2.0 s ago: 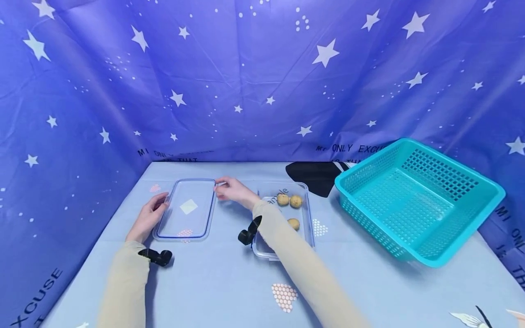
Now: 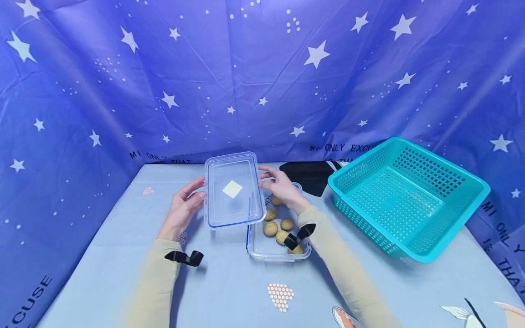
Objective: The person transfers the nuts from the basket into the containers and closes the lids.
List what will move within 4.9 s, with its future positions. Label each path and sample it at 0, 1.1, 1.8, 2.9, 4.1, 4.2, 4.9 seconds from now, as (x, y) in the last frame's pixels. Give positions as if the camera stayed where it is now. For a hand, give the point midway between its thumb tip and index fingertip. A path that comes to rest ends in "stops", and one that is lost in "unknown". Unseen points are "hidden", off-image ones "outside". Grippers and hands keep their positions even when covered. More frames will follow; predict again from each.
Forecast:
clear plastic lid with blue rim: (234, 190) (275, 188) (278, 170) (281, 198) (279, 210) (279, 211) (279, 218)
left hand: (205, 186) (249, 181) (249, 173) (259, 192) (261, 203) (261, 203) (259, 207)
right hand: (263, 177) (307, 182) (314, 170) (309, 190) (307, 208) stops

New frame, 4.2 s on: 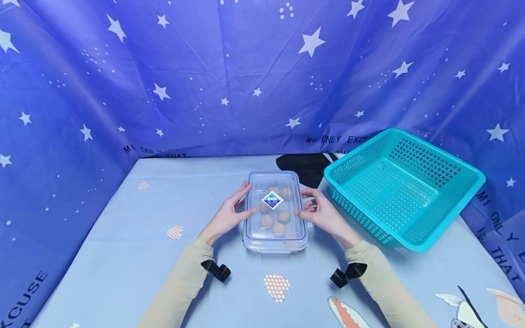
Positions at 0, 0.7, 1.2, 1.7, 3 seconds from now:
right hand: (303, 202) (302, 201) (304, 194) (300, 189) (300, 184)

